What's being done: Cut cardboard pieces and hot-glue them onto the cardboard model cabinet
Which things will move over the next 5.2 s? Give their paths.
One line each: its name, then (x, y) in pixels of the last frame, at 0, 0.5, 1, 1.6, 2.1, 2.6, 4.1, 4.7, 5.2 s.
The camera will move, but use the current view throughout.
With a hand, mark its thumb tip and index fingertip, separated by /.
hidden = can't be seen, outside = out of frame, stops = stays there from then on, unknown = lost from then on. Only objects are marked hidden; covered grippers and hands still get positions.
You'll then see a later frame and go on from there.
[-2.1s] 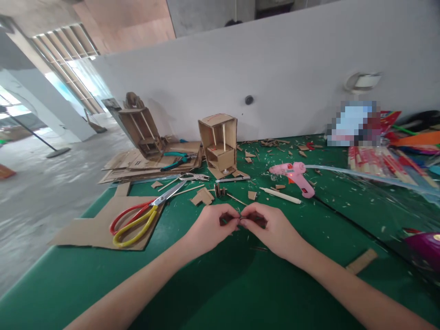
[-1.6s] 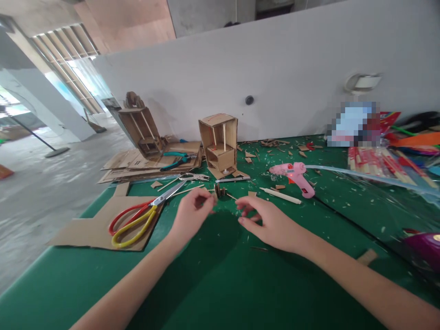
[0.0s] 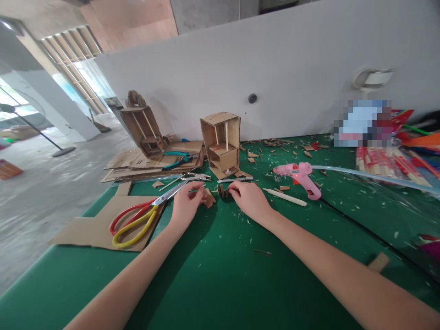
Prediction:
stack of cardboard discs on a stick: (223, 192) (220, 190) (216, 191) (216, 192) (215, 193) (218, 192) (217, 193) (225, 201) (222, 208)
left hand: (205, 189)/(204, 184) (205, 194)/(205, 184) (206, 196)/(208, 185) (204, 197)/(208, 185) (207, 198)/(214, 188) (213, 201)/(214, 190) (215, 202)/(215, 188) (220, 208)/(224, 197) (202, 208)/(209, 189)
right hand: (231, 190)/(228, 190) (230, 190)/(226, 192) (227, 192)/(224, 194) (226, 193)/(225, 196) (226, 193)/(225, 196) (228, 189)/(225, 191) (228, 190)/(223, 190) (247, 193)/(244, 197) (260, 193)/(254, 195)

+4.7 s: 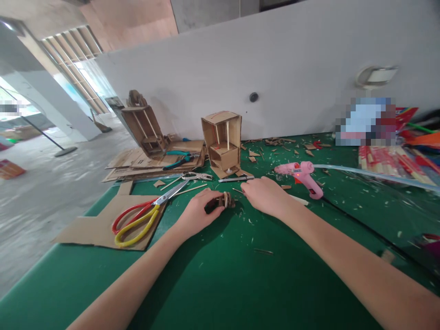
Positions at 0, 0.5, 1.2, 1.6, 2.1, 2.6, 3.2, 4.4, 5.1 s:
short cardboard strip: (244, 173) (244, 173) (244, 173) (247, 177) (252, 183) (258, 191) (260, 197) (241, 182) (241, 182)
left hand: (221, 207)/(225, 196) (203, 208)/(210, 188) (213, 184)/(221, 183) (244, 178)/(241, 171) (240, 168)/(244, 167) (259, 206)/(261, 206) (254, 208)/(247, 205) (247, 218)/(252, 215) (177, 187)/(166, 185)
right hand: (248, 192)/(245, 197) (261, 192)/(255, 194) (267, 196)/(269, 202) (287, 203)/(288, 206) (282, 202)/(282, 199) (260, 201)/(254, 193) (254, 204)/(255, 207) (265, 208)/(256, 200) (263, 210)/(257, 203)

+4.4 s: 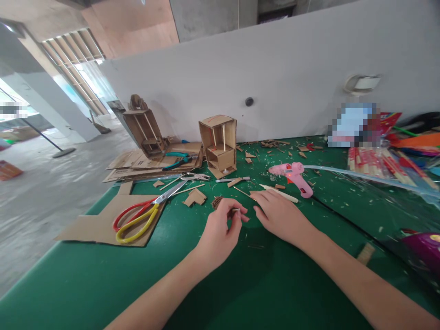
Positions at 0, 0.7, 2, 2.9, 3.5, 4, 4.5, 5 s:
red and yellow scissors: (152, 205) (153, 204) (178, 174) (271, 185) (260, 197) stops
small rounded cardboard piece: hidden hidden hidden (218, 160) (230, 153) (233, 154) stops
left hand: (240, 213)/(244, 211) (177, 186)/(166, 185) (184, 164)/(176, 165) (223, 164)/(222, 152) (233, 154)/(230, 157) (234, 158)/(231, 157) stops
right hand: (258, 206)/(250, 198) (256, 208)/(251, 201) (243, 207)/(232, 208) (251, 216)/(259, 208) (252, 217)/(248, 205) (252, 211)/(254, 211) (251, 204)/(253, 213) (253, 210)/(255, 216)

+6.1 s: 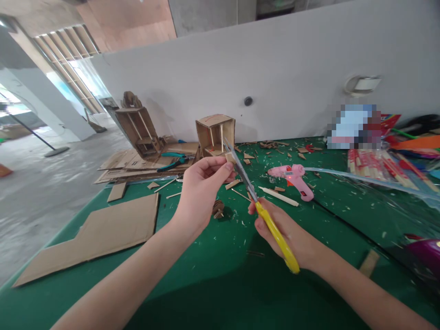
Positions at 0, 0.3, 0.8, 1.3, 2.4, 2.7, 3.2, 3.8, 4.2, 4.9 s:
red and yellow scissors: (258, 205) (258, 206) (258, 206) (258, 206) (261, 202) (259, 205) (259, 204) (258, 204) (258, 205) (264, 198)
left hand: (234, 163)/(231, 162) (235, 163)/(231, 163) (234, 163)/(231, 164) (234, 164)/(231, 164) (227, 160)/(223, 160) (228, 161)/(226, 160) (230, 164)/(220, 162) (228, 164)/(221, 163) (230, 165)/(223, 164) (229, 165)/(224, 166)
right hand: (251, 220)/(248, 215) (250, 217)/(249, 213) (252, 222)/(250, 219) (250, 217)/(251, 216) (253, 215)/(252, 218) (250, 222)/(248, 216) (251, 217)/(248, 214) (251, 214)/(247, 213) (249, 211)/(259, 224) (253, 209)/(267, 222)

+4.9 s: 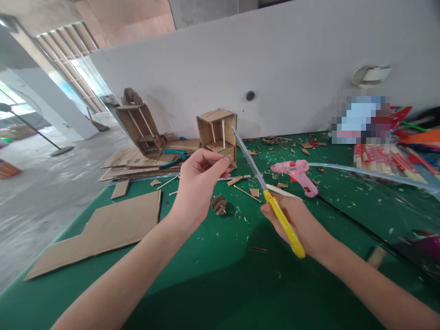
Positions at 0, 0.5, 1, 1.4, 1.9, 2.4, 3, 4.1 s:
red and yellow scissors: (267, 193) (268, 186) (264, 187) (267, 184) (268, 184) (264, 187) (268, 188) (268, 188)
stack of cardboard discs on a stick: (219, 205) (219, 205) (219, 205) (219, 205) (219, 205) (219, 205) (219, 205) (225, 216)
small rounded cardboard piece: (228, 159) (229, 160) (230, 164) (231, 164) (234, 165) (238, 188) (242, 213) (233, 217)
left hand: (231, 160)/(226, 162) (227, 158)/(230, 159) (229, 159)/(227, 163) (231, 161)/(232, 158) (234, 167)/(236, 162) (231, 189)/(232, 192) (222, 207)/(233, 194) (223, 221)/(229, 209)
right hand: (256, 205)/(270, 218) (262, 193)/(268, 199) (264, 197)/(275, 198) (266, 192)/(272, 193) (270, 193)/(280, 194) (264, 193)/(273, 192) (240, 214)/(240, 213) (233, 220)/(234, 224)

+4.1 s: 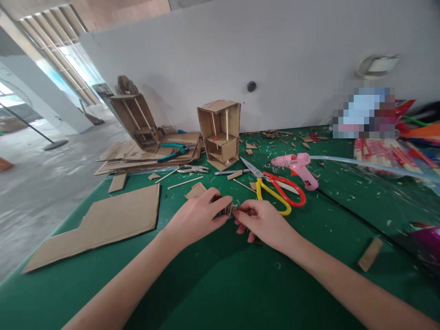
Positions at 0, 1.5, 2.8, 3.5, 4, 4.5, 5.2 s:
short cardboard strip: (234, 175) (234, 175) (237, 170) (247, 201) (248, 202) (252, 193) (248, 194)
L-shaped cardboard piece: (197, 191) (200, 191) (194, 203) stops
left hand: (224, 214)/(230, 202) (204, 193)/(198, 186) (231, 173)/(234, 173) (243, 199)/(246, 197) (243, 200)/(238, 198) (241, 198)/(236, 199) (246, 205)/(241, 198)
right hand: (233, 213)/(234, 217) (235, 234)/(230, 231) (252, 192)/(254, 187) (248, 204)/(248, 202) (249, 205)/(251, 201) (248, 207)/(247, 204) (251, 208)/(245, 205)

